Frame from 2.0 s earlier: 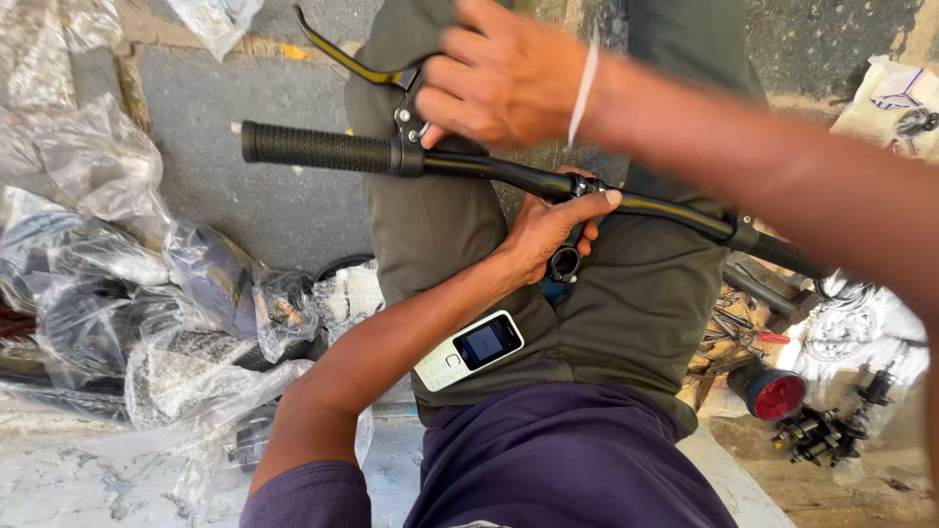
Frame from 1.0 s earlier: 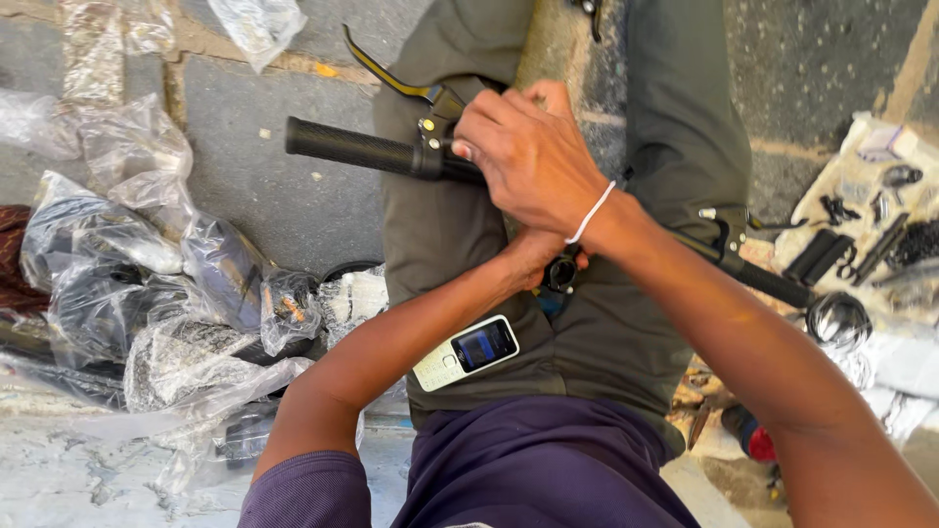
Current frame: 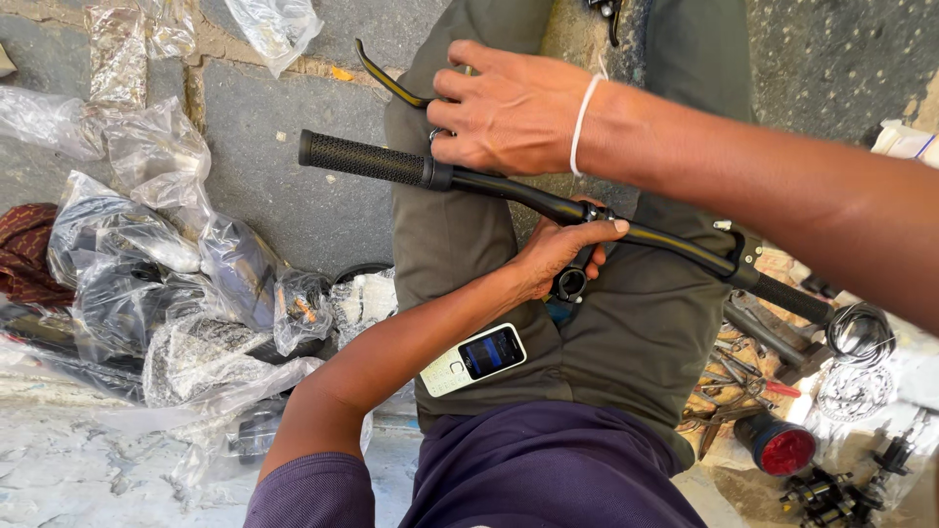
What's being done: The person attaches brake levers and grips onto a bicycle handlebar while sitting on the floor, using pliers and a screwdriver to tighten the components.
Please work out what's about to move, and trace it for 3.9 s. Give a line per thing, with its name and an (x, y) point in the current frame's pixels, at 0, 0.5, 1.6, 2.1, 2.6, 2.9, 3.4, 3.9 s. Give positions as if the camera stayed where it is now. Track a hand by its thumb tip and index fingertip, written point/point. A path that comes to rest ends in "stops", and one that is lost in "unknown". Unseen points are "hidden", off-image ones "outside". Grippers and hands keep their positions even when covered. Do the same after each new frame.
black handlebar with grips and brake levers: (590, 214) (587, 219) (283, 84) (181, 132) (151, 151) (219, 159) stops
left hand: (623, 226)/(609, 223) (616, 226)/(609, 227) (318, 53)/(352, 61) (128, 96)/(167, 94) (158, 138)/(185, 156) (284, 196)/(271, 183) (403, 196)/(394, 193) (431, 178)/(422, 181)
right hand: (472, 149)/(472, 141) (441, 161)/(466, 145) (923, 257)/(871, 279) (713, 337)/(703, 345) (656, 297)/(656, 299) (619, 334)/(619, 333) (682, 333)/(684, 339) (714, 317)/(719, 321)

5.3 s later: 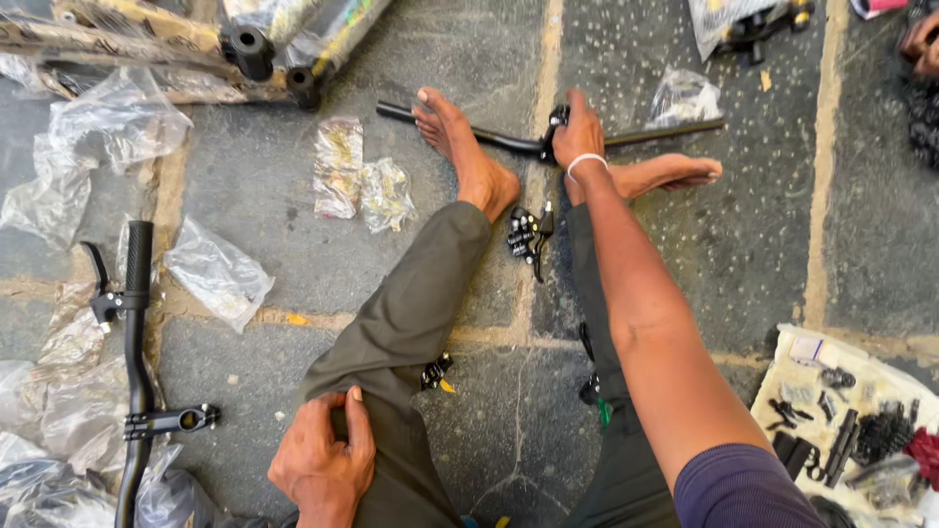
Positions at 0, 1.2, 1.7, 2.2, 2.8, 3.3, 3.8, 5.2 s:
bare black handlebar with stem: (552, 147) (477, 443) (484, 450) (488, 435) (496, 448) stops
black brake lever: (540, 239) (540, 239) (540, 239) (540, 239) (540, 239) (531, 244) (546, 235) outside
left hand: (351, 389)/(341, 403) (285, 466)/(277, 448) (259, 453)/(280, 444) (243, 446)/(261, 449) (487, 292)/(476, 275) (522, 251)/(518, 227) (557, 250)/(535, 235) outside/(750, 519)
right hand: (568, 125)/(573, 101) outside outside (645, 510)/(655, 501) (618, 525)/(622, 518) (627, 505)/(631, 503) (640, 504)/(645, 501) outside

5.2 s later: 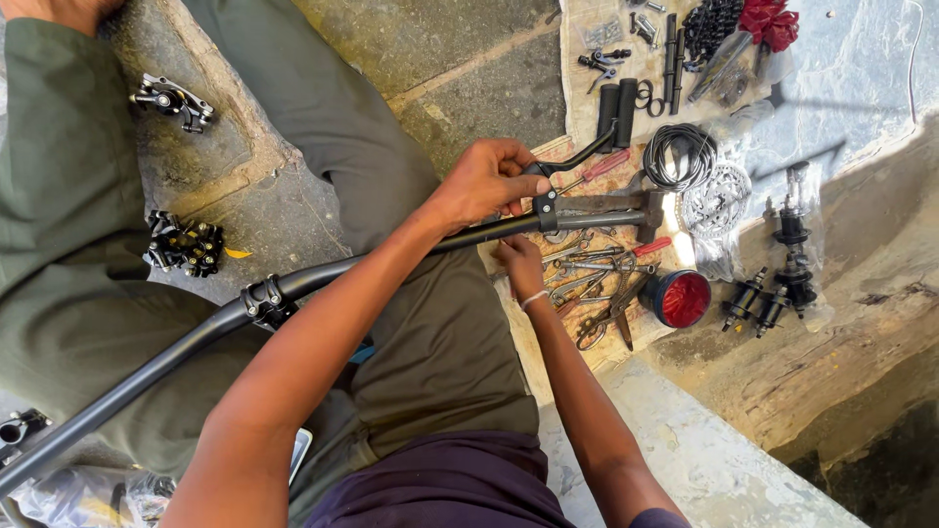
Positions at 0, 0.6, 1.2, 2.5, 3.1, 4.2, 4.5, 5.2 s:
bare black handlebar with stem: (264, 299) (264, 299) (264, 299) (264, 299) (264, 299) (264, 299) (264, 299) (229, 325)
black brake lever: (546, 183) (532, 167) (527, 178) (512, 186) (502, 183) (438, 224) (438, 224) (455, 276)
red-handled pliers: hidden (594, 231) (561, 256) (558, 277) (781, 251) (624, 265) (515, 268) (511, 260)
left hand: (544, 185)/(538, 176) (546, 178)/(539, 172) (543, 181)/(534, 174) (542, 183)/(529, 177) (539, 181)/(525, 175) (544, 128)/(506, 154) (460, 111)/(465, 135) (211, 348)/(228, 340)
right hand: (501, 250)/(501, 249) (582, 267)/(593, 236) (568, 289)/(589, 238) (561, 293)/(574, 267) (730, 243)/(739, 238) (617, 281)/(617, 287) (502, 291)/(510, 286) (510, 258)/(504, 263)

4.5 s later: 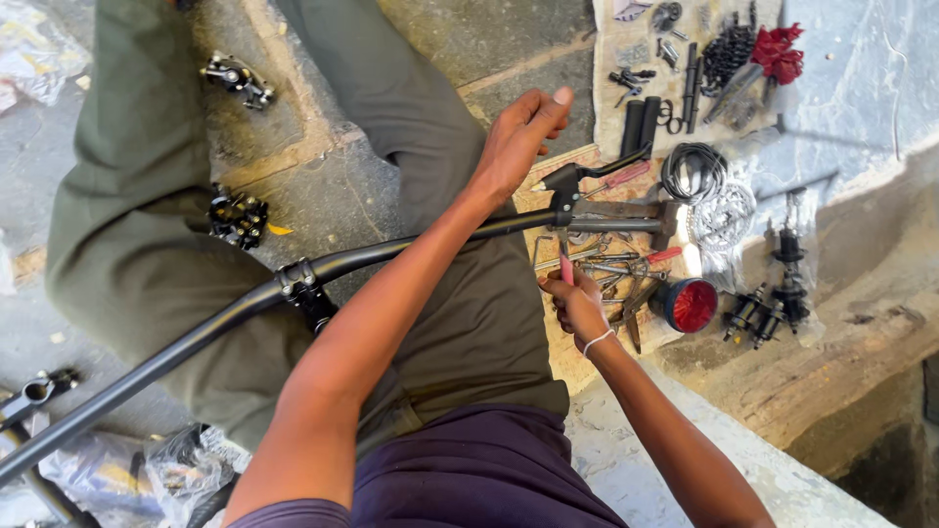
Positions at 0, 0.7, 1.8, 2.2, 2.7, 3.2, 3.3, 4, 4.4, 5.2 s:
bare black handlebar with stem: (296, 279) (303, 270) (238, 211) (249, 233) (205, 310) (207, 328) (238, 306) (302, 269) (325, 251) (325, 251)
black brake lever: (565, 180) (579, 224) (670, 133) (691, 168) (676, 364) (648, 444) (621, 415) (568, 231) hidden hidden
red-handled pliers: (566, 264) (555, 259) (840, 287) (579, 257) stops
white keypad mobile phone: (330, 419) (330, 419) (330, 419) (330, 419) (330, 419) (330, 419) (330, 419) (330, 419) (330, 419) (322, 375)
left hand: (569, 97)/(560, 124) (297, 278)/(307, 277) (222, 189)/(259, 211) (231, 214)/(278, 230) (203, 328)/(244, 304) (220, 338)/(257, 314) (245, 329)/(268, 308) (285, 261)/(313, 271) (310, 352)/(289, 340) (309, 423)/(293, 374)
right hand: (549, 285)/(555, 282) (553, 258)/(545, 263) (754, 238)/(750, 248) (706, 257)/(762, 235) (632, 376)/(606, 289) (630, 450)/(568, 370) (636, 434)/(570, 351) (567, 251)/(596, 204) (552, 262)/(570, 231) (605, 205)/(623, 189)

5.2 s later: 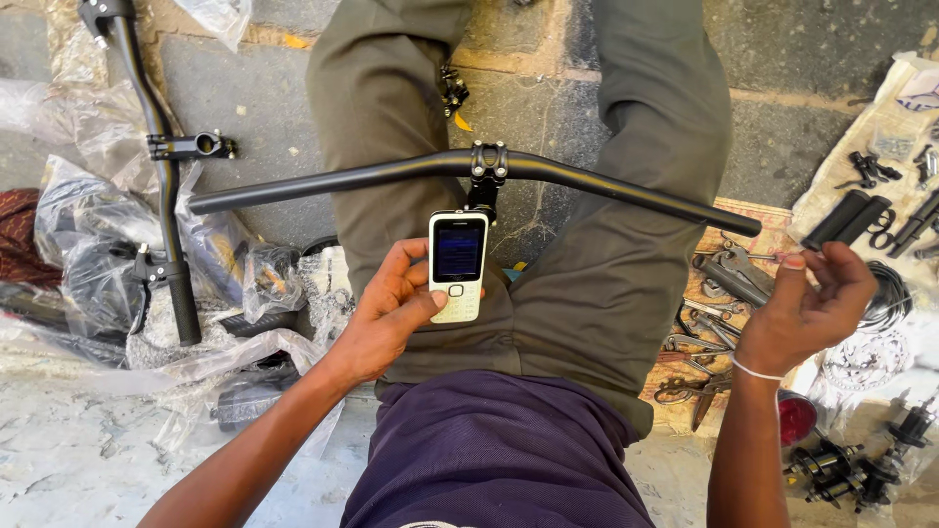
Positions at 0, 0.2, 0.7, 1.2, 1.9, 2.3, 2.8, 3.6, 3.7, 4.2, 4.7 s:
black brake lever: hidden hidden hidden hidden (694, 332) (884, 324) (866, 335) (850, 232) (845, 230) (844, 227) (854, 218)
red-handled pliers: (707, 305) (707, 305) (707, 305) (707, 305) (707, 305) hidden hidden (922, 379) outside (877, 342) (882, 332)
white keypad mobile phone: (458, 267) (455, 264) (448, 270) (454, 324) (473, 336) stops
left hand: (442, 296)/(449, 248) (438, 299)/(447, 248) (437, 286)/(440, 260) (445, 326)/(442, 307) (526, 260)/(521, 244) (875, 354)/(911, 300) (795, 321)/(876, 326) (854, 242)/(862, 223) (851, 241)/(855, 224) (845, 242)/(854, 214) (855, 232)/(864, 207)
right hand: (795, 262)/(825, 255) (782, 255)/(803, 251) (767, 262)/(786, 254) (864, 304)/(884, 302) (678, 326)/(670, 344) (830, 341)/(872, 346) (663, 298)/(675, 280) (857, 405)/(868, 404) (866, 398)/(885, 395) (824, 382)/(856, 350) (816, 364)/(852, 339)

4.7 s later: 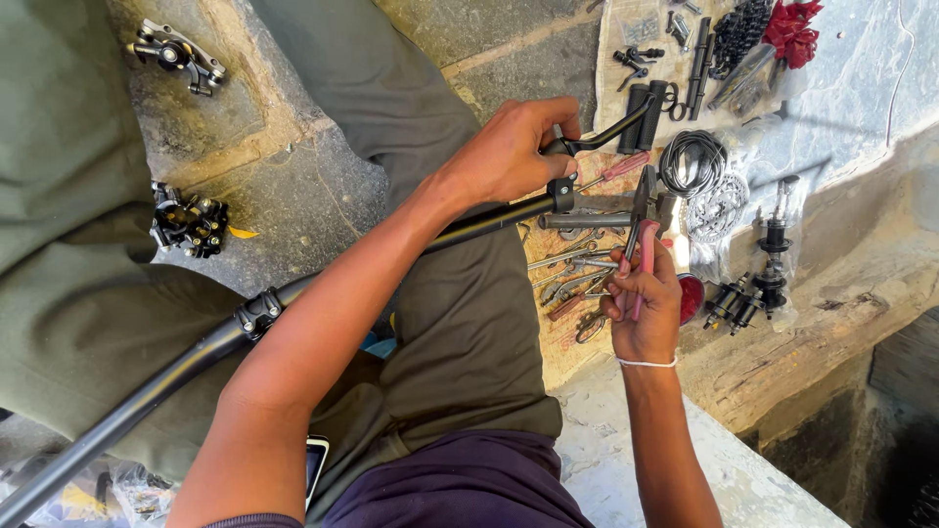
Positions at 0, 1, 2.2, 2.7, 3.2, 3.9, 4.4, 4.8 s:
bare black handlebar with stem: (258, 314) (258, 314) (258, 314) (258, 314) (257, 282) (109, 305) (173, 279) (158, 275)
black brake lever: (560, 154) (552, 165) (555, 164) (549, 176) (588, 139) (594, 105) (636, 111) (609, 88)
red-handled pliers: (643, 235) (564, 253) (667, 253) (582, 214) (621, 198) (868, 321) (641, 244) (609, 204)
left hand: (570, 165)/(564, 136) (556, 162)/(556, 137) (545, 162)/(545, 139) (452, 211)/(445, 173) (374, 267)/(325, 260) (300, 300)/(256, 288) (324, 288)/(296, 269) (330, 271)/(290, 257)
right hand: (618, 281)/(638, 232) (568, 296)/(563, 255) (577, 259)/(592, 252) (545, 257)/(554, 246) (575, 240)/(584, 227) (812, 282)/(861, 277) (637, 262)/(653, 253) (665, 231)/(689, 212)

